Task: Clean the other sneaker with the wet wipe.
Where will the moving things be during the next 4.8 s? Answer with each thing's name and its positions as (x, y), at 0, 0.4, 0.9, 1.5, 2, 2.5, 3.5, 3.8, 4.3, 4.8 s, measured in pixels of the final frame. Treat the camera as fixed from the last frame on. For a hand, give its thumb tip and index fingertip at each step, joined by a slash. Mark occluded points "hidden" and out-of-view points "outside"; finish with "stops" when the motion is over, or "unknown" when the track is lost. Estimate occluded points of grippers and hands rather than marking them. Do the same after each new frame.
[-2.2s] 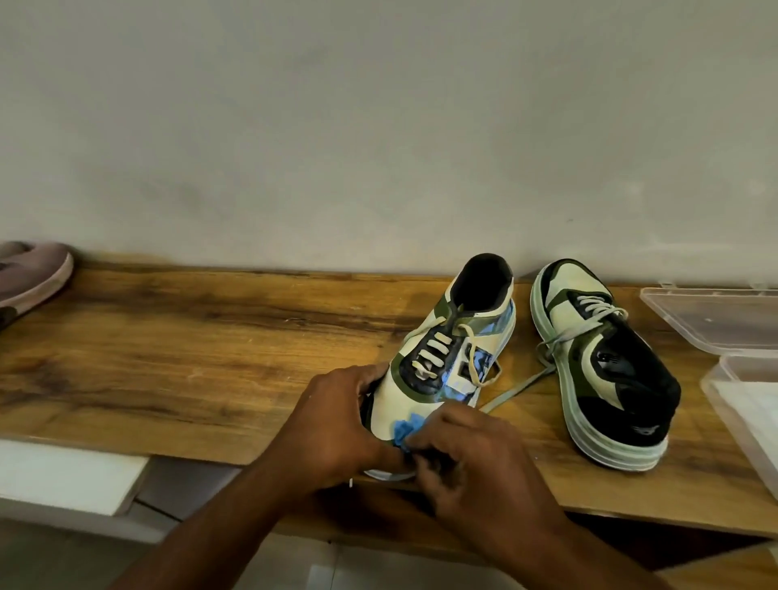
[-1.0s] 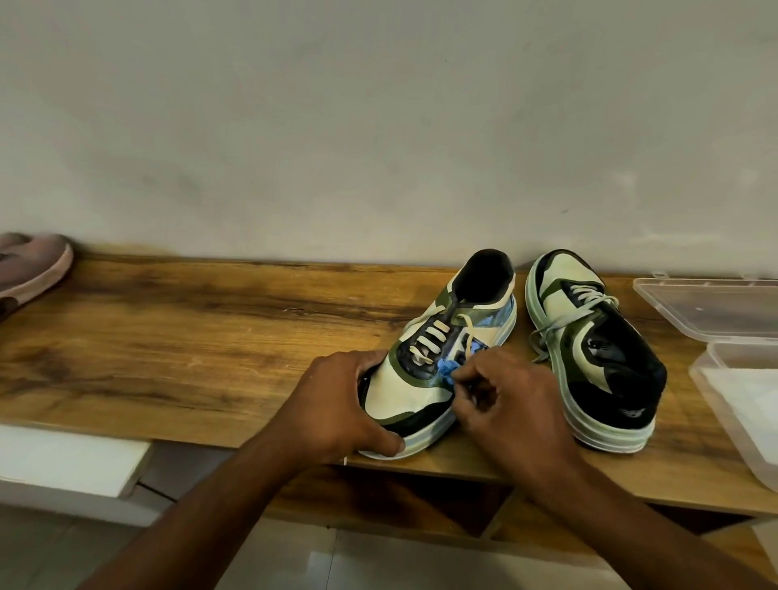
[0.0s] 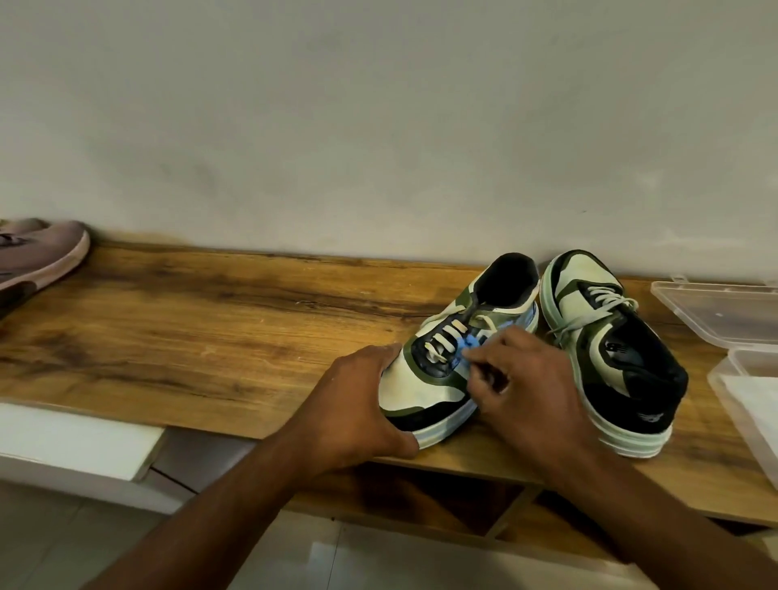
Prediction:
green, cream and black sneaker: (459, 346) (462, 347) (460, 347) (459, 349) (460, 350) (462, 352) (458, 351) (459, 352) (458, 351) (439, 352)
crumpled blue-stained wet wipe: (468, 348) (473, 341) (466, 340) (470, 334) (469, 335) (501, 343) (501, 350) (490, 336) (489, 328) (490, 329)
left hand: (426, 447)/(412, 343) (442, 432)/(408, 333) (440, 436)/(403, 330) (435, 438)/(401, 330) (430, 435)/(401, 329) (428, 438)/(405, 333) (421, 438)/(409, 336) (420, 437)/(405, 338) (420, 439)/(406, 338) (388, 433)/(391, 342)
right hand: (468, 378)/(459, 350) (481, 369)/(471, 345) (482, 370)/(470, 348) (475, 376)/(466, 354) (476, 378)/(465, 354) (507, 378)/(502, 368) (495, 387)/(493, 373) (502, 363)/(497, 350) (500, 353)/(497, 343) (504, 350)/(499, 342)

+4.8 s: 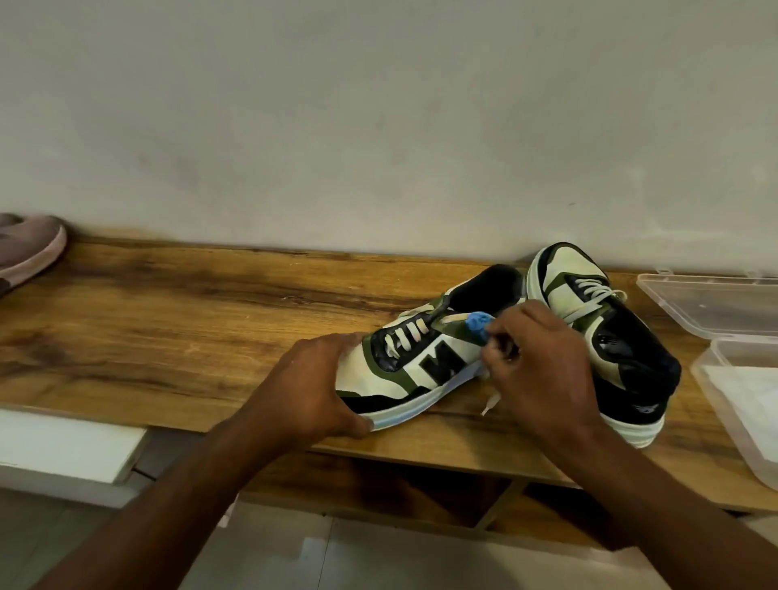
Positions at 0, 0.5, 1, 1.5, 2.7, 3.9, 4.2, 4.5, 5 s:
green, cream and black sneaker: (428, 347) (400, 345) (394, 341) (393, 341) (393, 340) (382, 340) (370, 345) stops
crumpled blue-stained wet wipe: (479, 324) (446, 339) (495, 331) (480, 328) (466, 333) (493, 329) (444, 372) (485, 335) (478, 339)
left hand: (377, 429)/(379, 338) (395, 409)/(356, 289) (402, 439)/(407, 348) (395, 422)/(412, 342) (397, 416)/(412, 338) (364, 401)/(395, 332) (328, 377)/(364, 324) (369, 389)/(373, 344) (431, 373)/(351, 306)
right hand: (492, 345)/(488, 337) (450, 369)/(446, 354) (489, 340)/(500, 319) (484, 347)/(483, 330) (468, 356)/(464, 346) (497, 337)/(494, 313) (445, 388)/(445, 376) (485, 346)/(488, 332) (483, 350)/(489, 342)

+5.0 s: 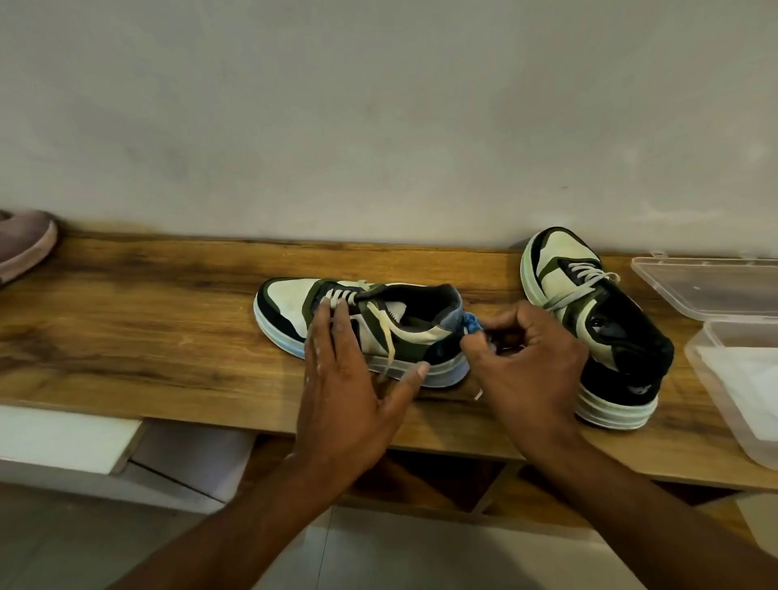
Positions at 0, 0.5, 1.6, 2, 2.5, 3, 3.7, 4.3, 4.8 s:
green, cream and black sneaker: (363, 331) (357, 326) (353, 325) (354, 321) (353, 319) (353, 319) (391, 331) (382, 320) (381, 313)
crumpled blue-stained wet wipe: (470, 324) (431, 341) (405, 328) (430, 306) (403, 311) (399, 325) (471, 330) (436, 345) (402, 353)
left hand: (423, 358)/(342, 293) (411, 346)/(342, 297) (402, 348)/(339, 296) (406, 351)/(343, 297) (405, 354)/(344, 297) (398, 358)/(344, 300) (425, 388)/(374, 302) (439, 385)/(369, 307) (411, 380)/(366, 306)
right hand: (475, 334)/(481, 327) (442, 357)/(441, 350) (416, 353)/(415, 343) (432, 334)/(430, 326) (419, 336)/(412, 323) (413, 351)/(408, 341) (480, 340)/(475, 320) (446, 357)/(444, 338) (413, 378)/(412, 366)

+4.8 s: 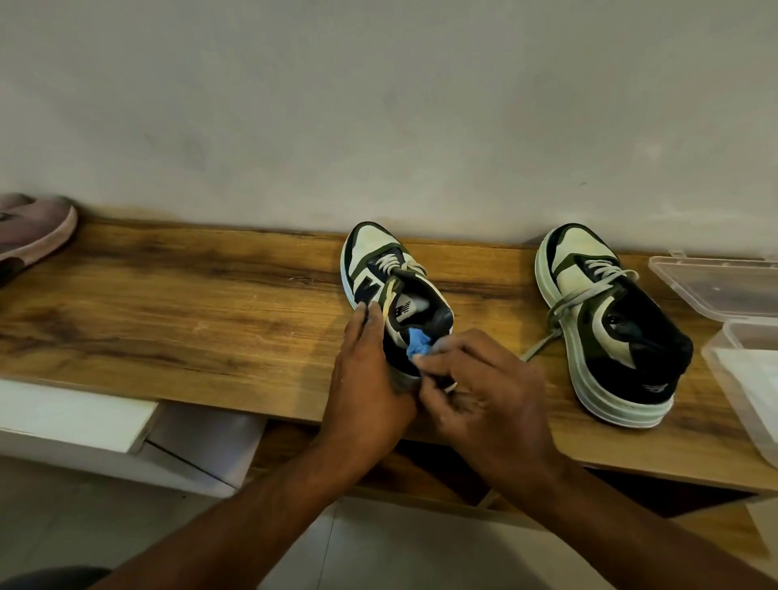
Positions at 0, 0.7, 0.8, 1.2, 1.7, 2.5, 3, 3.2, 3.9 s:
green, cream and black sneaker: (396, 304) (397, 302) (399, 305) (399, 305) (400, 303) (401, 298) (403, 293) (405, 295) (427, 299)
crumpled blue-stained wet wipe: (418, 343) (430, 326) (449, 314) (455, 318) (442, 319) (413, 366) (427, 345) (440, 322) (395, 356)
left hand: (424, 371)/(381, 297) (434, 369)/(389, 293) (435, 374)/(379, 292) (433, 374)/(381, 293) (430, 372)/(379, 293) (417, 372)/(385, 299) (430, 368)/(393, 303) (433, 347)/(396, 304) (399, 330)/(406, 313)
right hand: (428, 368)/(427, 356) (440, 346)/(443, 340) (468, 319)/(470, 310) (451, 341)/(452, 334) (468, 330)/(467, 326) (432, 393)/(421, 378) (434, 375)/(426, 359) (458, 327)/(455, 315) (412, 371)/(407, 361)

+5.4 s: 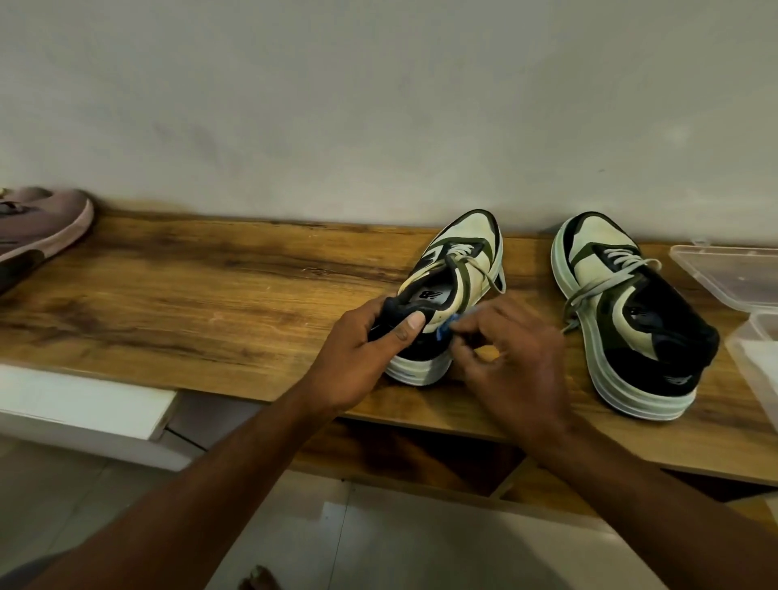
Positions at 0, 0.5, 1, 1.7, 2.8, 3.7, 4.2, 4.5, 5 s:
green, cream and black sneaker: (445, 292) (447, 292) (449, 294) (455, 299) (449, 300) (444, 297) (464, 314) (446, 303) (451, 303)
crumpled blue-stained wet wipe: (446, 326) (424, 339) (446, 344) (418, 361) (473, 319) (443, 330) (495, 294) (455, 287) (461, 284)
left hand: (420, 315)/(426, 303) (421, 314)/(427, 308) (417, 315)/(422, 305) (402, 316)/(413, 310) (402, 340)/(416, 296) (400, 319)/(421, 290) (424, 305)/(431, 272) (390, 296)/(399, 273) (449, 365)/(408, 289)
right hand: (457, 340)/(455, 328) (425, 358)/(422, 349) (457, 356)/(457, 345) (428, 383)/(426, 369) (484, 321)/(489, 307) (456, 339)/(457, 329) (517, 295)/(516, 280) (469, 308)/(467, 277) (471, 287)/(473, 262)

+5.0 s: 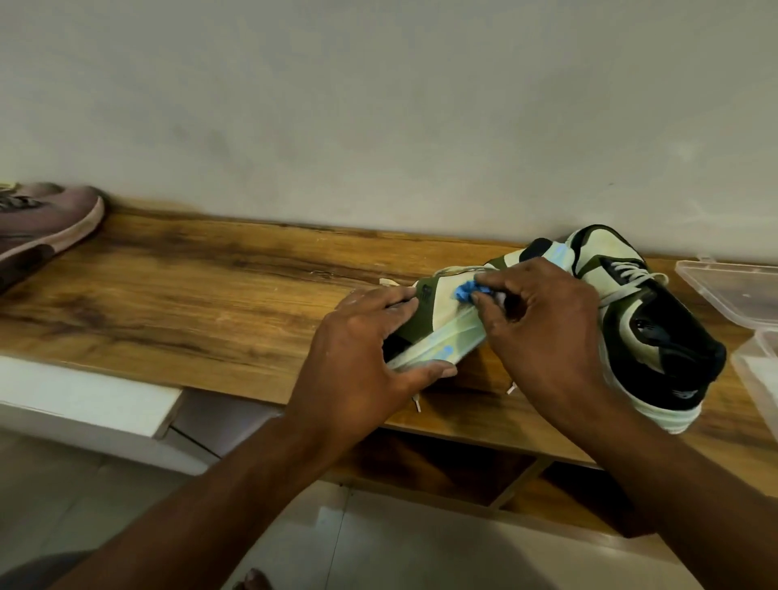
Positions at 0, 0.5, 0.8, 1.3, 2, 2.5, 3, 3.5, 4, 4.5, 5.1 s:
crumpled blue-stained wet wipe: (469, 292) (452, 288) (476, 289) (444, 323) (428, 317) (413, 337) (396, 339) (397, 341) (431, 319) (449, 304) (433, 317)
left hand: (456, 371)/(417, 296) (452, 377)/(417, 302) (450, 363)/(412, 292) (451, 374)/(419, 291) (439, 370)/(421, 294) (434, 363)/(422, 292) (427, 364)/(426, 295) (430, 365)/(425, 290) (441, 367)/(427, 288) (448, 371)/(426, 287) (441, 365)/(432, 291)
right hand: (479, 295)/(481, 270) (463, 295)/(454, 276) (495, 293)/(485, 274) (466, 337)/(455, 312) (438, 331)/(429, 318) (424, 350)/(415, 331) (413, 358)/(400, 340) (422, 351)/(407, 335) (443, 324)/(435, 309) (459, 310)/(451, 297) (439, 333)/(432, 322)

